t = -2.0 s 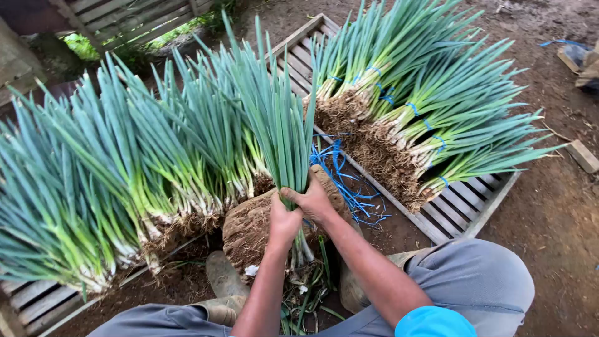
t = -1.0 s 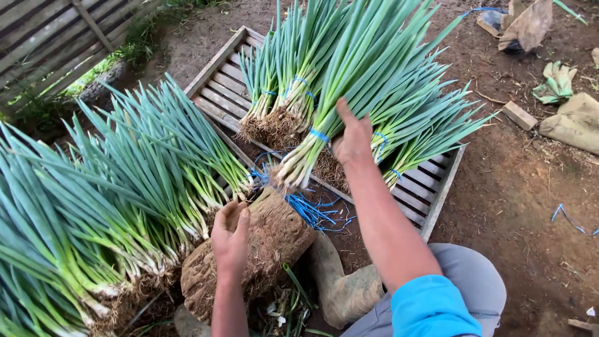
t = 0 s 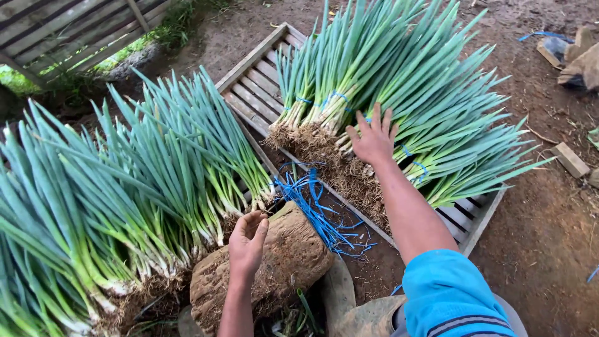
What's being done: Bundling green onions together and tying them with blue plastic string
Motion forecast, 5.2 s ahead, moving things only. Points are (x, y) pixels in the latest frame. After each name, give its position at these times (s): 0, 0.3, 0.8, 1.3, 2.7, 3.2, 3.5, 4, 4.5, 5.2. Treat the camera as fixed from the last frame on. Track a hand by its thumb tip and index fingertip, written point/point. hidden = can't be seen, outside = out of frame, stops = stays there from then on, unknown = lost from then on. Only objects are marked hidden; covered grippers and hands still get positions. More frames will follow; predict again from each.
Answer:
green onion bundle tied with blue string: (398, 95) (385, 103) stops
untied bunch of green onions: hidden hidden hidden hidden (128, 220) (114, 222) (103, 215) (95, 189) (2, 251) (99, 216)
left hand: (265, 223)/(262, 213) (256, 233)/(251, 223) (180, 278)/(187, 287) (133, 333)/(131, 303) outside/(84, 299) (149, 275)/(147, 261) (149, 255)/(151, 233) (121, 192)/(142, 206) (10, 239)/(71, 237) (122, 220)/(152, 235)
right hand: (346, 126)/(358, 111) (353, 118)/(365, 99) (308, 185)/(294, 172) (319, 201)/(318, 197) (164, 265)/(166, 256) (166, 288)/(158, 269) (160, 283)/(157, 264) (206, 239)/(213, 222) (192, 226)/(202, 212) (203, 251)/(190, 206)

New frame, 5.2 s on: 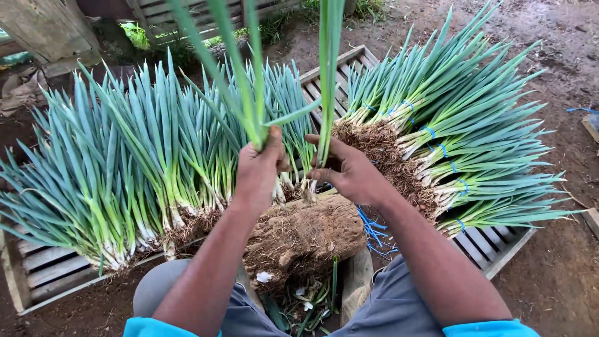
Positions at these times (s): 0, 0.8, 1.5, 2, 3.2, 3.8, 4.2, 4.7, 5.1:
untied bunch of green onions: (255, 122) (263, 132) (213, 123) (209, 103) (256, 118) (311, 134) (312, 134) (307, 136) (293, 138)
left hand: (276, 126)/(281, 148) (291, 134)/(288, 149) (235, 115)/(251, 136) (223, 106)/(245, 127) (279, 132)/(275, 109) (306, 157)/(319, 167) (294, 154)/(317, 175) (314, 165)/(314, 161) (304, 160)/(303, 161)
right hand: (311, 172)/(306, 139) (296, 187)/(287, 167) (295, 184)/(295, 159) (300, 209)/(298, 214) (294, 216)/(308, 206) (325, 145)/(324, 127) (312, 146)/(325, 129) (303, 148)/(320, 126) (302, 146)/(305, 132)

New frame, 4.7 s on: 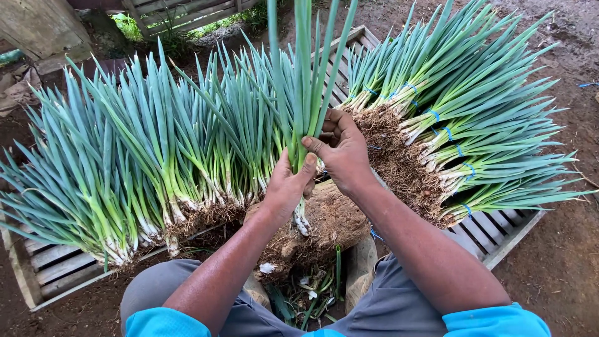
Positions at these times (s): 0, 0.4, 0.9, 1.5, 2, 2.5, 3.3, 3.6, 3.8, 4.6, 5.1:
untied bunch of green onions: (304, 126) (290, 129) (293, 127) (312, 123) (219, 126) (175, 124) (19, 142) (10, 146) (15, 150) (23, 145) (7, 151)
left hand: (313, 156)/(313, 152) (303, 151)/(302, 152) (304, 150)/(307, 157) (321, 188)/(319, 158) (242, 120)/(258, 143) (196, 104)/(215, 127) (38, 114)/(69, 117) (21, 119)/(56, 119) (22, 124)/(59, 117) (33, 119)/(64, 118) (21, 124)/(52, 137)
right hand: (301, 139)/(318, 115) (300, 136)/(303, 122) (311, 130)/(317, 95) (292, 131)/(323, 84) (274, 151)/(271, 113) (259, 192)/(247, 154) (234, 209)/(235, 184) (186, 216)/(200, 200) (202, 203)/(214, 189) (226, 196)/(236, 179) (236, 193)/(232, 186)

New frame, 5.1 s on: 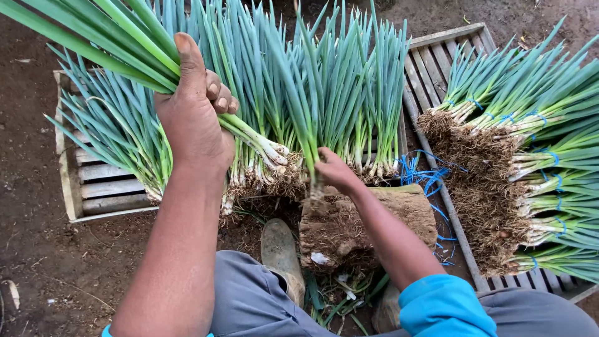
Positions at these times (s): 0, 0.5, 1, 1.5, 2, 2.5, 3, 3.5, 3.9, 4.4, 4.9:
untied bunch of green onions: (157, 67) (163, 72) (174, 70) (176, 77) (169, 93) (181, 90) (188, 83) (288, 67) (375, 84) (383, 75) (365, 72)
small cluster of green onions: (301, 122) (306, 133) (316, 131) (317, 139) (317, 143) (319, 145) (323, 138) (441, 81) hidden hidden hidden
left hand: (186, 40)/(200, 62) (194, 44)/(212, 52) (206, 49)/(214, 52) (209, 55)/(222, 87) (197, 63)/(211, 97) (206, 66)/(219, 95) (222, 66)/(234, 93) (306, 67)/(328, 96) (395, 88)/(378, 96) (418, 86)/(396, 90) (406, 85)/(389, 82)
right hand: (311, 169)/(306, 159) (319, 174)/(322, 160) (327, 175)/(320, 165) (325, 189)/(324, 183) (329, 189)/(330, 181) (328, 193)/(329, 183) (333, 183)/(329, 170) (416, 149)/(422, 122) (421, 156)/(408, 138) (434, 168)/(421, 142) (387, 188)/(400, 144)

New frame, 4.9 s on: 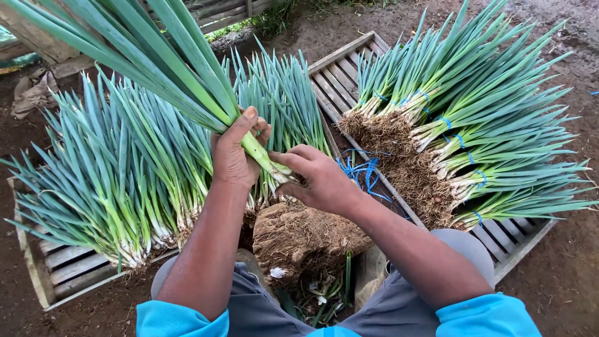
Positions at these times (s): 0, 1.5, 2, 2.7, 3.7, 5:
untied bunch of green onions: (217, 110) (140, 117) (137, 119) (169, 121) (232, 128) (237, 136)
thin green onion sprig: hidden (262, 143) (259, 138) (267, 98) (267, 99) hidden
left hand: (256, 110)/(245, 112) (183, 119)/(165, 120) (184, 121)/(166, 121) (215, 140)/(205, 129) (267, 135)/(256, 121) (281, 139)/(260, 138)
right hand: (277, 193)/(270, 155) (260, 198)/(272, 194) (258, 191)/(265, 188) (270, 159)/(273, 157) (273, 168)/(274, 155) (280, 193)/(273, 155)

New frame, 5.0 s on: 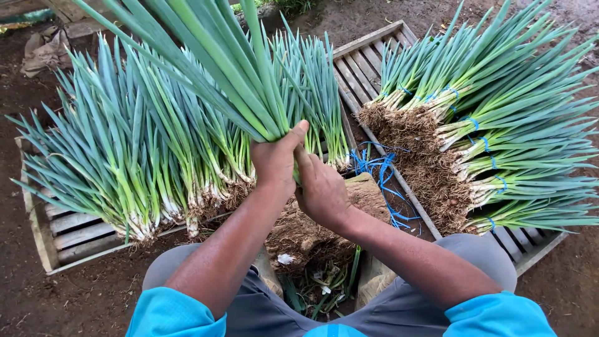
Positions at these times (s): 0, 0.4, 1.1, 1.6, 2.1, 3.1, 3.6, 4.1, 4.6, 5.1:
untied bunch of green onions: (264, 117) (209, 90) (194, 82) (193, 84) (195, 89) (235, 105) (246, 109) (201, 89) (178, 89) (194, 90)
single green onion stalk: hidden hidden (309, 119) (303, 120) (301, 110) (259, 92) hidden hidden hidden hidden
left hand: (311, 125)/(288, 121) (257, 103)/(241, 96) (232, 91)/(215, 83) (232, 93)/(214, 86) (236, 97)/(217, 90) (272, 125)/(267, 109) (283, 125)/(275, 111) (243, 98)/(235, 97) (220, 94)/(210, 90) (235, 96)/(221, 86)
right hand: (299, 181)/(298, 141) (316, 130)/(316, 118) (308, 166)/(319, 156) (304, 163)/(311, 157) (299, 153)/(304, 150) (282, 166)/(278, 154) (283, 165)/(286, 158) (295, 162)/(291, 145) (296, 176)/(297, 173) (296, 166)/(300, 170)

